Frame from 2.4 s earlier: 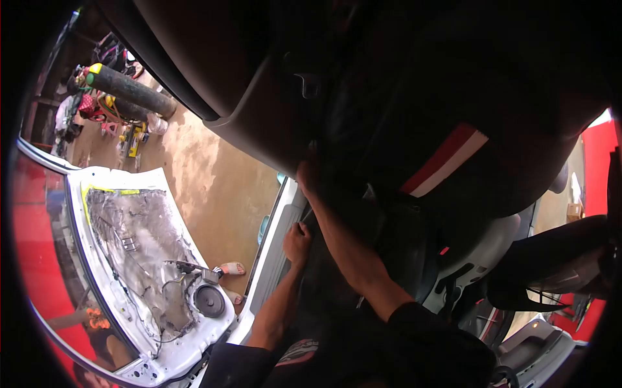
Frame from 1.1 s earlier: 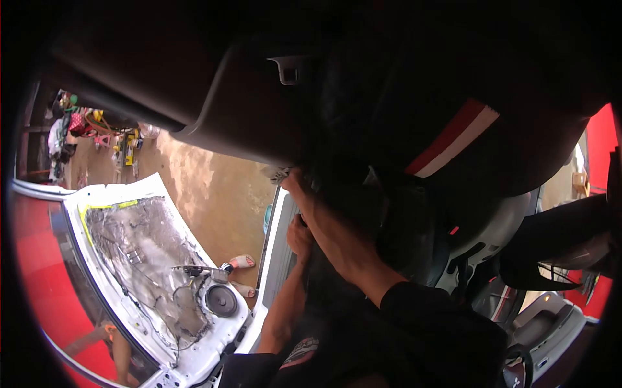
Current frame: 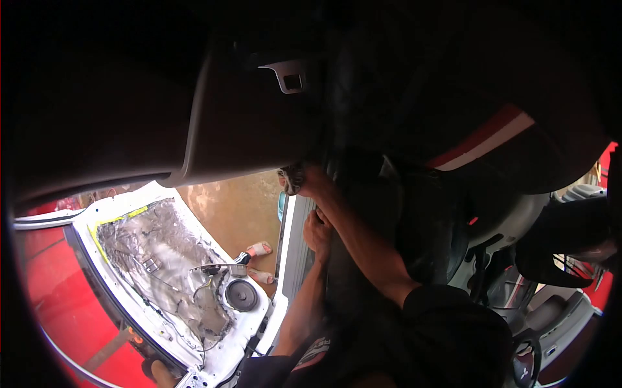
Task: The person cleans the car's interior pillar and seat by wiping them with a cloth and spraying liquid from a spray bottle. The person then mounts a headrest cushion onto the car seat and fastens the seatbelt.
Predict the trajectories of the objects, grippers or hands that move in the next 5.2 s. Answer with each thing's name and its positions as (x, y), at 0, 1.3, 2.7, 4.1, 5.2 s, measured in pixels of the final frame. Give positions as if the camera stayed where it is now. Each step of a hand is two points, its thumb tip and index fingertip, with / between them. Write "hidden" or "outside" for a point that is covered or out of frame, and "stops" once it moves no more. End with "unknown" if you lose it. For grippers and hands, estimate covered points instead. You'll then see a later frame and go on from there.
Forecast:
small crumpled grey-white rag: (293, 178) (309, 146) (314, 124) (316, 133) (318, 130)
right hand: (296, 146)/(287, 156) (300, 150)/(301, 160) (307, 127)/(314, 123) (316, 121)/(321, 111) (324, 123)/(326, 109)

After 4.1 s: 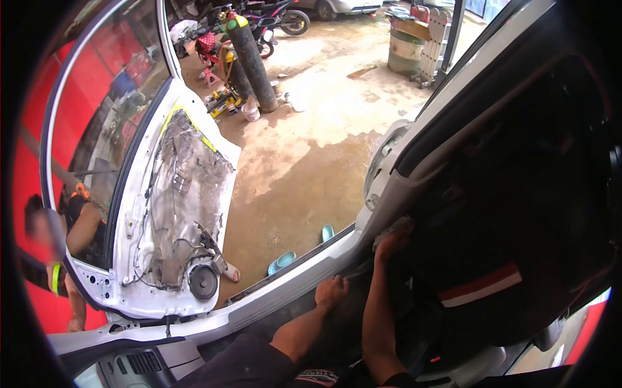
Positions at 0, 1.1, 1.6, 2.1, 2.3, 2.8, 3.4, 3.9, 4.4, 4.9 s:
small crumpled grey-white rag: (393, 231) (394, 231) (394, 229) (391, 230) (391, 230) (391, 232) (391, 232) (392, 231) (392, 227) (396, 213)
right hand: (402, 224)/(405, 222) (404, 229)/(407, 223) (402, 226)/(405, 215) (398, 226)/(401, 220) (396, 226)/(399, 221) (402, 228)/(402, 222) (400, 228)/(403, 222) (401, 228)/(404, 221) (393, 229)/(400, 225) (388, 220)/(410, 210)

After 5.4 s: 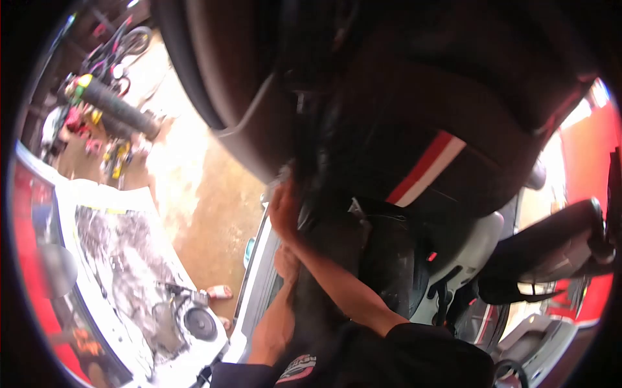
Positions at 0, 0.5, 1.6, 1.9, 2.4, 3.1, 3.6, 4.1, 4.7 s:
small crumpled grey-white rag: (282, 178) (280, 182) (292, 138) (288, 134) (285, 133) (297, 164) (291, 155) (279, 152) (292, 156)
right hand: (279, 185)/(290, 166) (279, 181)/(289, 162) (289, 131)/(295, 116) (284, 123)/(293, 107) (285, 125)/(287, 113) (294, 142)/(299, 136) (294, 134)/(295, 127) (285, 137)/(287, 125) (296, 147)/(294, 143)

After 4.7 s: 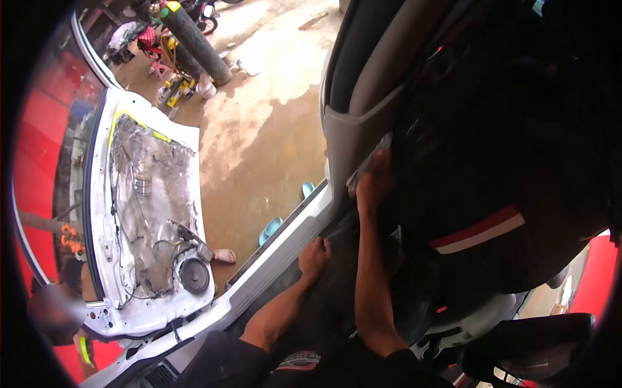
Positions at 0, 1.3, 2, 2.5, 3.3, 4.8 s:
small crumpled grey-white rag: (369, 163) (400, 215) (410, 217) (408, 220) (409, 224) (404, 217)
right hand: (378, 156)/(375, 152) (425, 209)/(407, 200) (423, 215)/(412, 210) (420, 215)/(407, 211) (422, 226)/(413, 220) (417, 212)/(404, 211)

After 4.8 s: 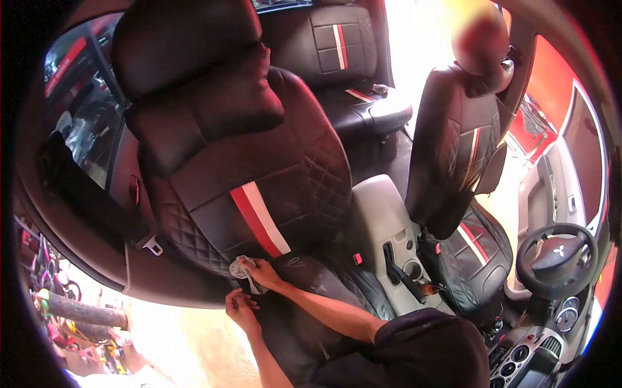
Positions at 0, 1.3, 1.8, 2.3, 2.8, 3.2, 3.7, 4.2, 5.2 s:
small crumpled grey-white rag: (244, 271) (253, 268) (259, 271) (261, 278) (259, 277) (258, 276) (255, 278) (245, 281) (229, 324)
left hand: (240, 295)/(241, 290) (240, 326)/(239, 329) (248, 329)/(252, 335) (248, 329)/(252, 335) (248, 329)/(252, 335) (250, 328)/(252, 333) (249, 328)/(254, 335) (249, 328)/(253, 335) (222, 325)/(224, 315)
right hand: (240, 260)/(243, 267) (247, 257)/(249, 262) (250, 273)/(258, 273) (249, 277)/(259, 275) (250, 276)/(261, 274) (247, 275)/(257, 273) (242, 278)/(255, 276) (233, 276)/(241, 275) (235, 329)/(221, 315)

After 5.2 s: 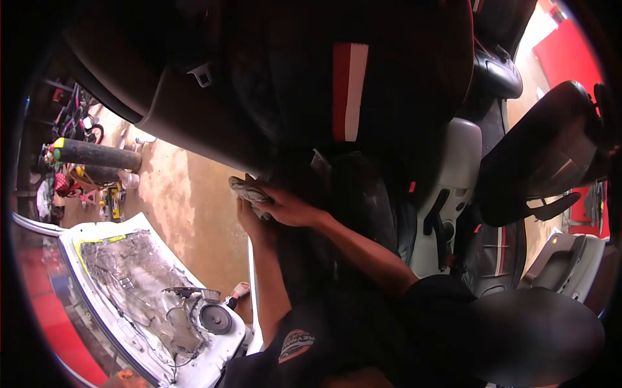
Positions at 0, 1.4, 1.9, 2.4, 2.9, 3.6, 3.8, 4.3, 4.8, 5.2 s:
small crumpled grey-white rag: (249, 193) (267, 267) (267, 267) (267, 267) (267, 267) (267, 267) (267, 267) (267, 267) (267, 267) hidden
larger white cloth: (320, 160) (323, 159) (278, 154) (291, 155) (293, 162) (274, 217) (273, 216) (253, 225) (246, 209) (229, 199)
left hand: (243, 193)/(249, 182) (239, 246)/(236, 244) (291, 150)/(285, 134) (278, 145)/(296, 133) (276, 148)/(294, 136) (256, 204)/(265, 197) (247, 190)/(246, 177) (318, 193)/(316, 175) (269, 206)/(267, 185) (208, 184)/(213, 177)
right hand: (256, 203)/(248, 181) (339, 189)/(329, 170) (289, 171)/(287, 135) (343, 153)/(350, 137) (367, 118)/(359, 126) (332, 123)/(331, 142) (332, 136)/(330, 150) (346, 126)/(352, 150) (341, 118)/(340, 147) (380, 92)/(354, 121)

